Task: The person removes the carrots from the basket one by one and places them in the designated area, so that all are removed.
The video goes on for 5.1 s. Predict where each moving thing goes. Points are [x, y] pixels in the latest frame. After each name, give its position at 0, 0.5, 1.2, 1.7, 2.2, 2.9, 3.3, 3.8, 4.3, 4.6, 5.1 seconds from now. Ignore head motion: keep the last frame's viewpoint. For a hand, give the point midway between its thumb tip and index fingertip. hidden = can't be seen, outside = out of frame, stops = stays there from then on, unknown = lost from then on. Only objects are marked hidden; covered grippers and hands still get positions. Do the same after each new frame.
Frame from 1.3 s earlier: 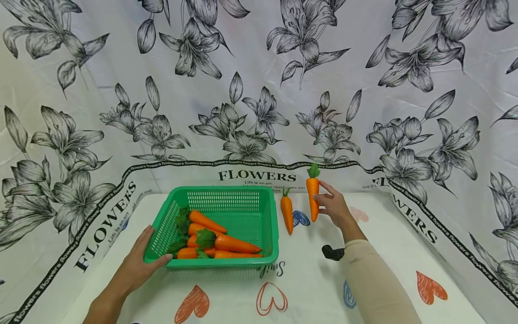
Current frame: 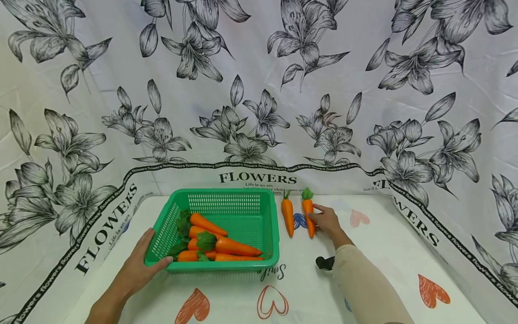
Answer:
right hand: [306, 210] [305, 211] [310, 207] [315, 197] [318, 191] [317, 184] [315, 182] [308, 181] [293, 179] [280, 178] [258, 180]

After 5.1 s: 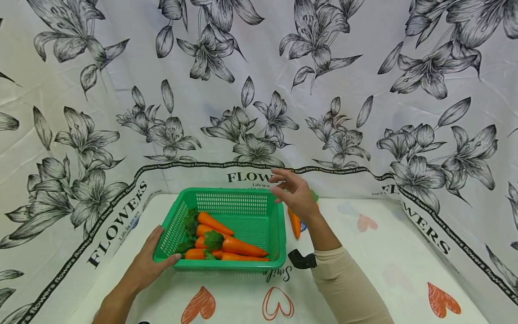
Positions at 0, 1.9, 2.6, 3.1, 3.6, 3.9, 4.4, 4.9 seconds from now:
orange toy carrot with green leaves: [241, 248] [241, 248] [241, 248] [242, 247] [241, 246] [240, 245] [238, 239] [237, 230]
right hand: [267, 181] [228, 212] [223, 240] [228, 245] [230, 245] [229, 243] [227, 235] [226, 224]

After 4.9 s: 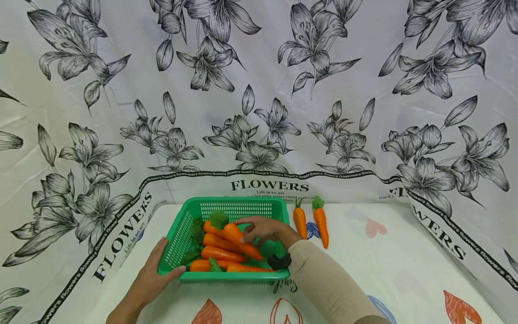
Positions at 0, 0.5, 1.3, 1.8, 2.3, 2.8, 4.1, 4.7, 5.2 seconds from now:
orange toy carrot with green leaves: [241, 240] [241, 233] [243, 218] [248, 210] [253, 207] [261, 205] [287, 200] [295, 199] [305, 198]
right hand: [230, 234] [231, 224] [235, 209] [242, 200] [248, 197] [256, 195] [282, 189] [292, 187] [303, 187]

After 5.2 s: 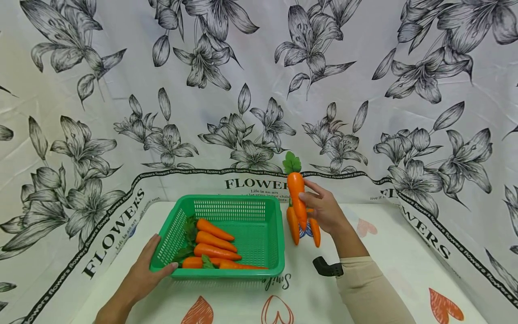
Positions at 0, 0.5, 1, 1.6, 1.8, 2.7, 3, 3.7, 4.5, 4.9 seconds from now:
orange toy carrot with green leaves: [298, 197] [307, 198] [315, 198] [324, 200] [327, 200] [335, 209] [336, 211] [336, 217] [335, 225] [333, 228]
right hand: [296, 186] [304, 187] [313, 187] [322, 189] [325, 191] [333, 200] [335, 203] [335, 210] [332, 220] [330, 223]

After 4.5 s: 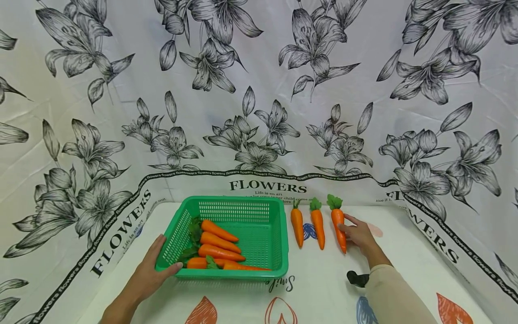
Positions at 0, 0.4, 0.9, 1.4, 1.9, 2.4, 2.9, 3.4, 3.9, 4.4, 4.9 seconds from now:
right hand: [337, 222] [335, 225] [335, 225] [335, 226] [336, 225] [341, 217] [351, 212] [364, 205] [362, 197] [349, 191] [326, 184]

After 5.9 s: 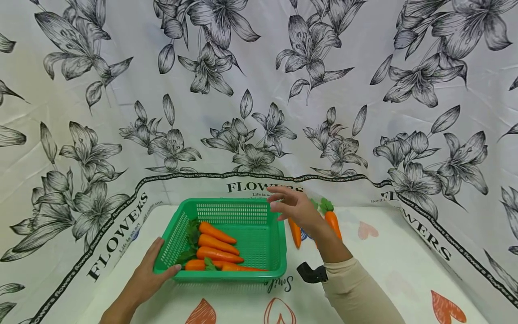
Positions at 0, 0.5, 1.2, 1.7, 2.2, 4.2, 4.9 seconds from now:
right hand: [264, 198] [246, 205] [232, 213] [227, 219] [222, 229] unknown

